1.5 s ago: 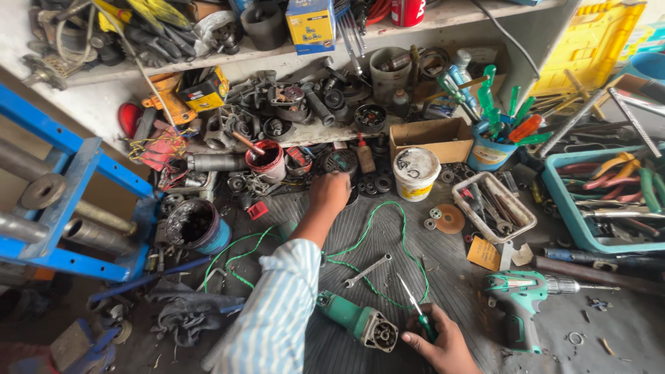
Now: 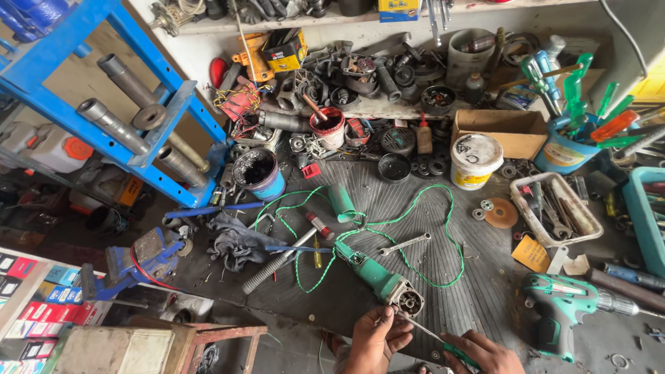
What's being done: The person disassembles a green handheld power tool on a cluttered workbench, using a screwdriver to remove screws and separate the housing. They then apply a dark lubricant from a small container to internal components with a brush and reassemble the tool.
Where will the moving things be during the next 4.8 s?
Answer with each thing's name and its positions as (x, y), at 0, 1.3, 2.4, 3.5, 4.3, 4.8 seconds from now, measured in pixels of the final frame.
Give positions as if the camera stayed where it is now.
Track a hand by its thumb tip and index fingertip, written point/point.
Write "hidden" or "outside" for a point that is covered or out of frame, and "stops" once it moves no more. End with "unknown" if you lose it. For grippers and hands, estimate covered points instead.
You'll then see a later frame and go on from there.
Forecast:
left hand: (391, 303)/(397, 305) (399, 299)/(404, 306) (403, 305)/(406, 311) (399, 304)/(397, 309) (394, 311)/(402, 277) (393, 307)/(403, 276)
right hand: (447, 354)/(443, 333) (436, 340)/(437, 323) (439, 347)/(453, 337) (436, 344)/(440, 334) (436, 346)/(452, 344) (447, 344)/(460, 340)

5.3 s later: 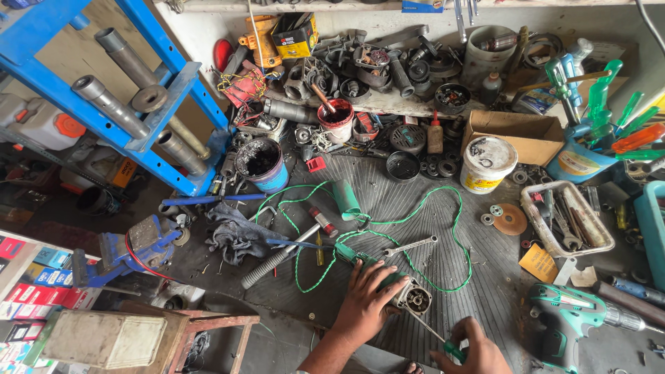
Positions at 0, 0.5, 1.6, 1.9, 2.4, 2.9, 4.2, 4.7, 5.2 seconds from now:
green-handled screwdriver: (446, 343) (447, 339) (447, 340) (449, 337) (446, 337) (446, 333) (444, 329) (440, 334) (439, 337)
left hand: (397, 309)/(406, 278) (397, 308)/(407, 278) (397, 308)/(407, 278) (396, 308)/(407, 278) (397, 307)/(407, 277) (400, 308)/(405, 275) (414, 314)/(387, 262) (416, 313)/(389, 265) (416, 312)/(392, 261)
right hand: (434, 352)/(454, 334) (449, 336)/(459, 360) (436, 353)/(457, 330) (449, 349)/(459, 343) (442, 348)/(458, 343) (442, 344)/(459, 339) (444, 332)/(453, 335) (436, 345)/(445, 329) (434, 333)/(426, 350)

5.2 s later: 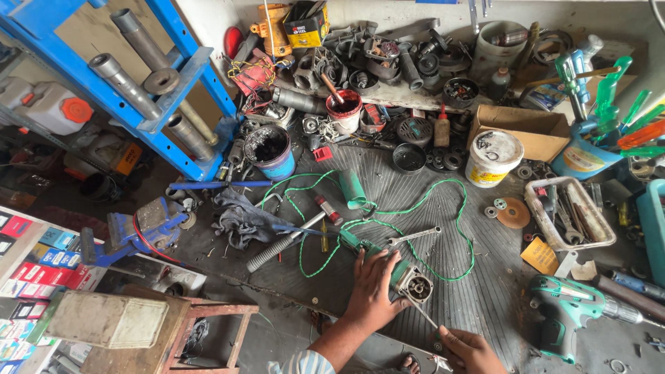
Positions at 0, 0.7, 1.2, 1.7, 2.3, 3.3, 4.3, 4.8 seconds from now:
green angle grinder: (393, 268) (387, 266) (386, 260) (387, 255) (381, 268) (388, 259) stops
green-handled screwdriver: (439, 329) (431, 329) (427, 332) (434, 321) (459, 318) (456, 323) stops
left hand: (418, 302)/(396, 251) (404, 310)/(413, 266) (403, 307)/(412, 264) (406, 297)/(412, 254) (391, 315)/(398, 260) (412, 155)/(409, 155) (433, 238)/(436, 229) (418, 271)/(420, 269)
right hand: (434, 325)/(425, 341) (430, 334)/(433, 320) (422, 327)/(418, 330) (439, 312)/(434, 312) (449, 322)/(446, 318) (439, 319)/(442, 315) (453, 329)/(454, 315) (451, 334)/(458, 322)

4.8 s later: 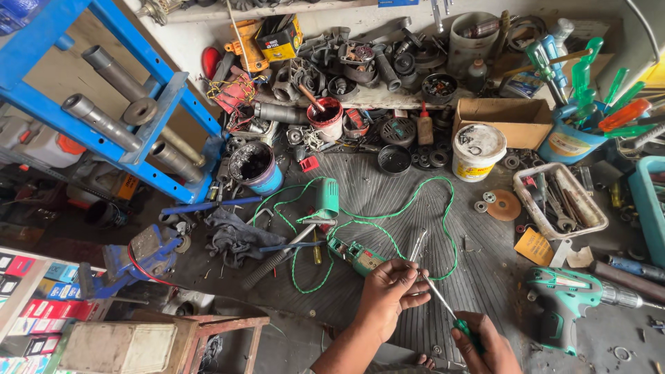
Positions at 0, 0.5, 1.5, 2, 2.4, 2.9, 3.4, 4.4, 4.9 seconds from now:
green angle grinder: (372, 266) (372, 266) (383, 275) (381, 274) (379, 274) (378, 274) (377, 273) stops
green-handled screwdriver: (456, 320) (456, 324) (456, 312) (446, 310) stops
left hand: (412, 271)/(414, 269) (410, 280)/(415, 281) (413, 256)/(414, 260) (409, 255)/(403, 268) (409, 266)/(404, 270) stops
right hand: (454, 330)/(460, 317) (459, 344)/(458, 319) (455, 322)/(460, 315) (441, 322)/(447, 311) (448, 318)/(456, 313) (444, 314)/(457, 320) (445, 315)/(458, 320) (435, 319)/(457, 308) (436, 315)/(456, 301)

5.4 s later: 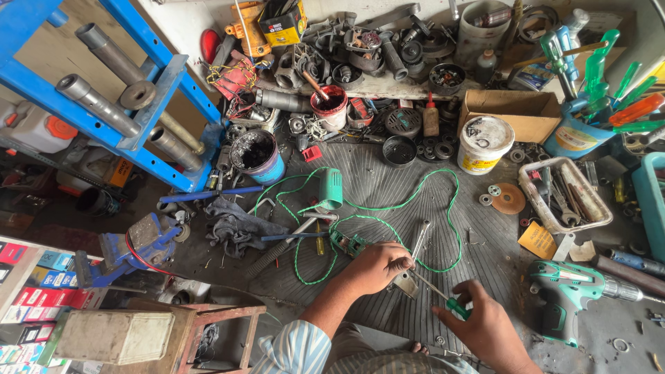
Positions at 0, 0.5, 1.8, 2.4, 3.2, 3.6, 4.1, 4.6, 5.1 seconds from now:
left hand: (414, 263)/(408, 263) (415, 264)/(409, 263) (414, 263)/(410, 265) (414, 262)/(411, 255) (388, 259)/(389, 257) stops
right hand: (437, 310)/(459, 295) (440, 308)/(456, 297) (445, 310)/(462, 301) (449, 307)/(463, 296) (445, 314)/(453, 306) (446, 305)/(445, 312) (448, 313)/(458, 304) (446, 306)/(456, 301) (445, 307)/(444, 290)

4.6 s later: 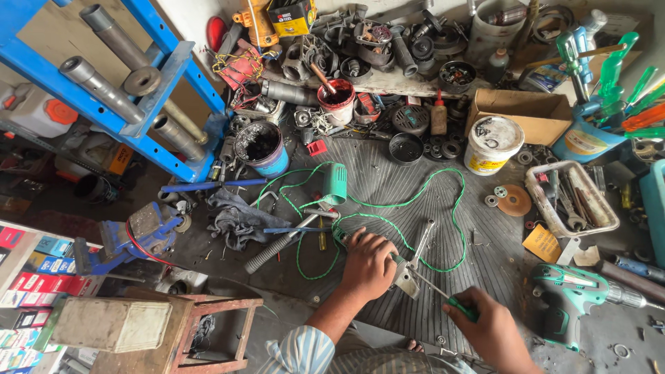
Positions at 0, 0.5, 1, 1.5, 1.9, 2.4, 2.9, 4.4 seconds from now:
green angle grinder: (381, 264) (382, 264) (382, 262) (384, 261) (382, 256) (388, 256) (408, 268) (404, 269)
green-handled screwdriver: (450, 300) (447, 299) (445, 295) (436, 302) (475, 287) (469, 290) stops
left hand: (390, 257)/(391, 254) (393, 256)/(394, 256) (390, 259)/(395, 257) (392, 254)/(395, 252) (359, 265)/(365, 253) (353, 281)/(355, 267) (350, 287)/(354, 262) (360, 292)/(367, 274)
right hand: (446, 306)/(457, 301) (445, 307)/(445, 290) (451, 296)/(439, 301) (445, 297)/(431, 305) (472, 315)/(480, 277) (433, 287)/(432, 263) (458, 275)/(447, 264) (415, 297)/(442, 268)

